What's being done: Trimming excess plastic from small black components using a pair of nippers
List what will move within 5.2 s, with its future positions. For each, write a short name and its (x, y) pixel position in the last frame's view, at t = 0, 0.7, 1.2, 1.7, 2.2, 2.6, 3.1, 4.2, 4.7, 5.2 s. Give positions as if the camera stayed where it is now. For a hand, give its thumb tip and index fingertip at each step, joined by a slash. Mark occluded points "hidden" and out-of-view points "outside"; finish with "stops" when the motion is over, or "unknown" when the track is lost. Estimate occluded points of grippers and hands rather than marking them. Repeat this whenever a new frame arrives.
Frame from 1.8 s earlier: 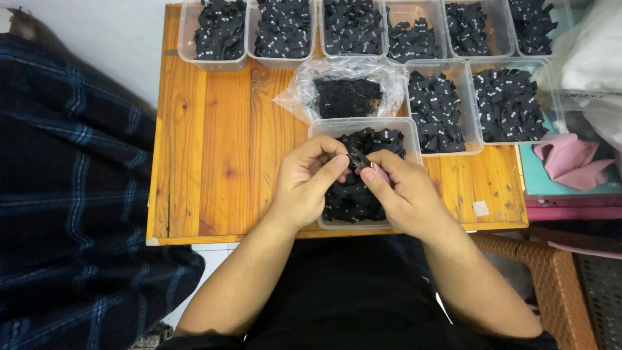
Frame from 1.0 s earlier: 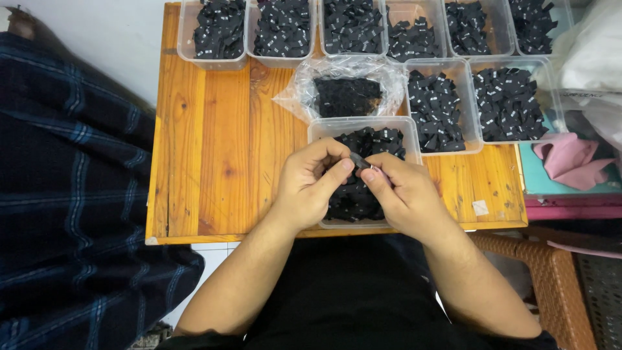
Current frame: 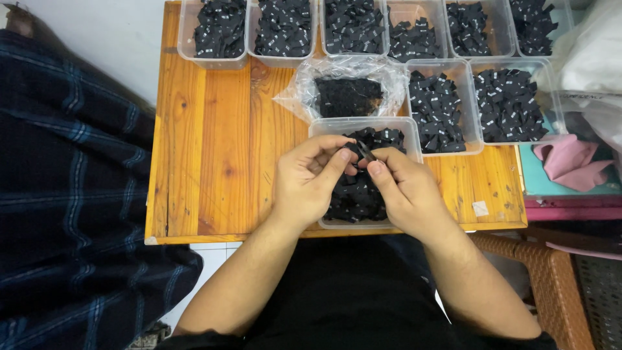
pink-handled nippers: (373, 159) (371, 161) (370, 160) (370, 162) (371, 162) (371, 161) (370, 161) (373, 140) (363, 126) (362, 126)
small black label: (354, 149) (353, 149) (354, 148) (353, 148) (357, 151) (357, 151) (355, 150) (342, 107) (346, 108) (348, 112)
left hand: (347, 152)/(351, 141) (349, 153)/(355, 143) (348, 149)/(352, 145) (347, 149)/(352, 145) (351, 153)/(355, 146) (353, 154)/(355, 147) (352, 152)/(354, 146) (342, 110)/(345, 109) stops
right hand: (373, 158)/(359, 161) (372, 157)/(357, 163) (372, 157)/(357, 163) (372, 160)/(361, 164) (371, 161)/(360, 164) (372, 161)/(358, 165) (372, 160)/(358, 165) (376, 146)/(366, 151) (371, 124)/(359, 146) (368, 126)/(358, 146)

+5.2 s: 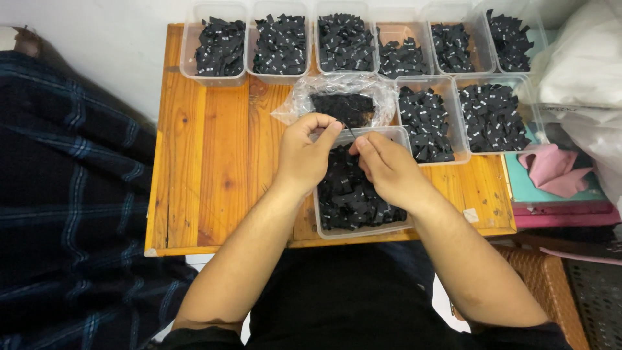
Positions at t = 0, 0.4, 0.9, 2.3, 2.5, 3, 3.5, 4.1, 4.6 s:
pink-handled nippers: (356, 138) (356, 139) (354, 139) (361, 137) (371, 134) (393, 141) (394, 144) (395, 136) (392, 136)
small black label: (342, 124) (342, 125) (342, 125) (339, 122) (339, 122) (345, 143) (356, 146) hidden hidden
left hand: (339, 124)/(342, 125) (340, 123)/(341, 123) (341, 125)/(342, 125) (336, 124)/(339, 121) (336, 127)/(338, 120) (342, 148)/(342, 123) (356, 160)/(354, 138) (333, 54)/(335, 59) (337, 81)/(343, 79)
right hand: (362, 137)/(353, 156) (359, 141)/(353, 153) (362, 139)/(351, 158) (366, 131)/(355, 150) (378, 126)/(360, 139) (371, 149)/(368, 141) (368, 153)/(367, 148) (381, 149)/(377, 143) (379, 145)/(366, 144)

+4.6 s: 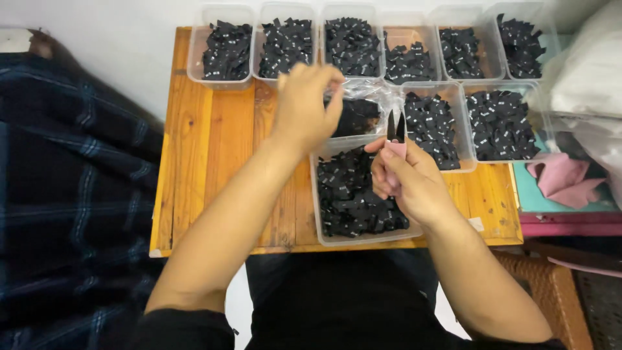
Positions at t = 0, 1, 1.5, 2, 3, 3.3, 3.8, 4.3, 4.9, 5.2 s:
pink-handled nippers: (396, 144) (395, 144) (395, 142) (403, 143) (404, 179) (405, 180) (410, 182) (407, 189) (409, 172) (410, 174)
small black label: hidden hidden (349, 170) (362, 175) (374, 179) (372, 181) (374, 179) (374, 203) (372, 188) (375, 188)
left hand: (341, 88)/(347, 85) (323, 175)/(343, 165) (346, 176)/(350, 174) (359, 175)/(364, 171) (371, 180)/(370, 164) (366, 175)/(363, 160) (369, 184)/(367, 161) (375, 200)/(381, 154) (364, 192)/(368, 185) (365, 194)/(371, 188)
right hand: (382, 153)/(369, 152) (384, 148)/(372, 150) (386, 146)/(374, 151) (388, 142)/(375, 150) (376, 184)/(376, 182) (378, 187)/(377, 185) (381, 187)/(381, 183) (377, 199)/(372, 190) (380, 181)/(380, 182) (386, 181)/(382, 183)

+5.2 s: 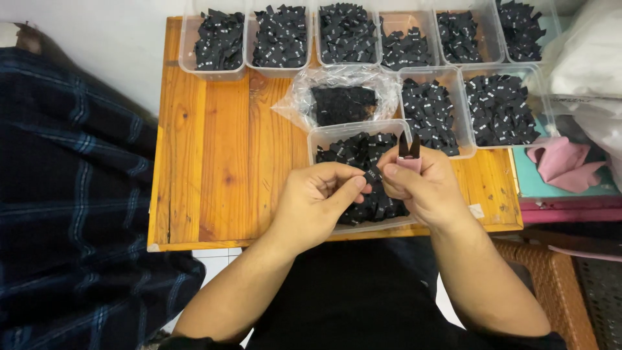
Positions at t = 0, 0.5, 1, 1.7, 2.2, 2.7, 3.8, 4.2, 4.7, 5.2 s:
pink-handled nippers: (409, 159) (416, 150) (414, 150) (431, 178) (439, 177) (434, 179) (424, 178) (425, 178) (440, 161) (426, 167)
small black label: (373, 174) (358, 172) (368, 164) (309, 50) hidden hidden hidden hidden hidden hidden
left hand: (363, 181)/(369, 174) (347, 168)/(362, 161) (365, 168)/(365, 158) (312, 59)/(323, 42) (294, 70)/(300, 63) (264, 62)/(270, 47) (249, 72)/(251, 61) (260, 72)/(250, 59) (333, 145)/(340, 147) (330, 153)/(338, 152)
right hand: (384, 168)/(381, 169) (387, 161)/(388, 166) (387, 157)/(387, 161) (404, 181)/(401, 180) (412, 176)/(410, 179) (405, 177)/(405, 181) (396, 178)/(395, 181) (397, 178)/(397, 179) (415, 155)/(399, 160) (402, 162)/(391, 163)

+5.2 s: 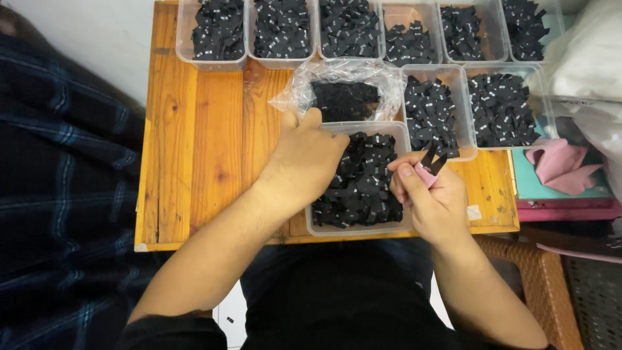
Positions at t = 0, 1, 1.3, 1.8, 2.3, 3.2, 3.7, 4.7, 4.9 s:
pink-handled nippers: (428, 170) (415, 184) (422, 178) (425, 176) (428, 174) (452, 142) (423, 127) (419, 115) (418, 117)
small black label: hidden (369, 184) (367, 172) (372, 171) (359, 148) hidden hidden hidden hidden
left hand: (328, 153)/(336, 152) (360, 199)/(366, 178) (355, 172)/(365, 166) (365, 176)/(366, 165) (355, 156)/(357, 141) (336, 82)/(349, 69) (320, 151)/(329, 148) (344, 133)/(346, 131) (350, 129)/(352, 126)
right hand: (403, 165)/(391, 165) (377, 184)/(379, 179) (385, 174)/(387, 177) (388, 169)/(391, 174) (396, 170)/(396, 158) (423, 136)/(421, 134) (395, 122)/(394, 119) (389, 114)/(389, 106) (390, 115)/(389, 110)

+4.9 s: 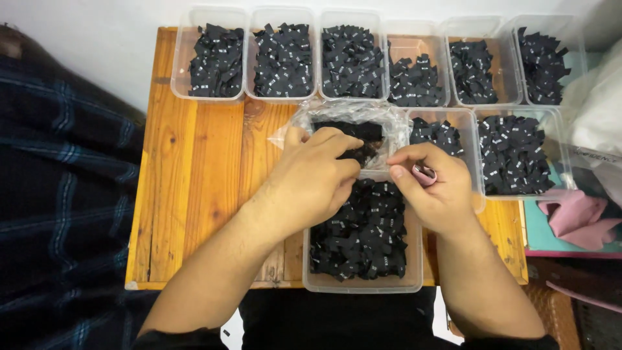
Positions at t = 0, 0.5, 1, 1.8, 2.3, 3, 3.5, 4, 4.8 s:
pink-handled nippers: (424, 173) (436, 165) (443, 166) (421, 175) (415, 186) (422, 186) (419, 181) (418, 178) (426, 178)
small black label: hidden (361, 160) (350, 163) (373, 164) (368, 178) (368, 182) (365, 174) (370, 171) (353, 126)
left hand: (350, 181)/(353, 177) (358, 165)/(356, 168) (346, 163)/(345, 166) (368, 173)/(369, 149) (357, 178)/(365, 168) (360, 186)/(352, 158) (355, 176)/(357, 163) (359, 170)/(358, 163) (351, 133)/(355, 129)
right hand: (394, 168)/(393, 163) (406, 154)/(404, 151) (412, 156)/(411, 154) (387, 176)/(390, 164) (368, 181)/(370, 173) (387, 178)/(387, 164) (378, 176)/(379, 166) (379, 171)/(380, 158) (391, 171)/(392, 159)

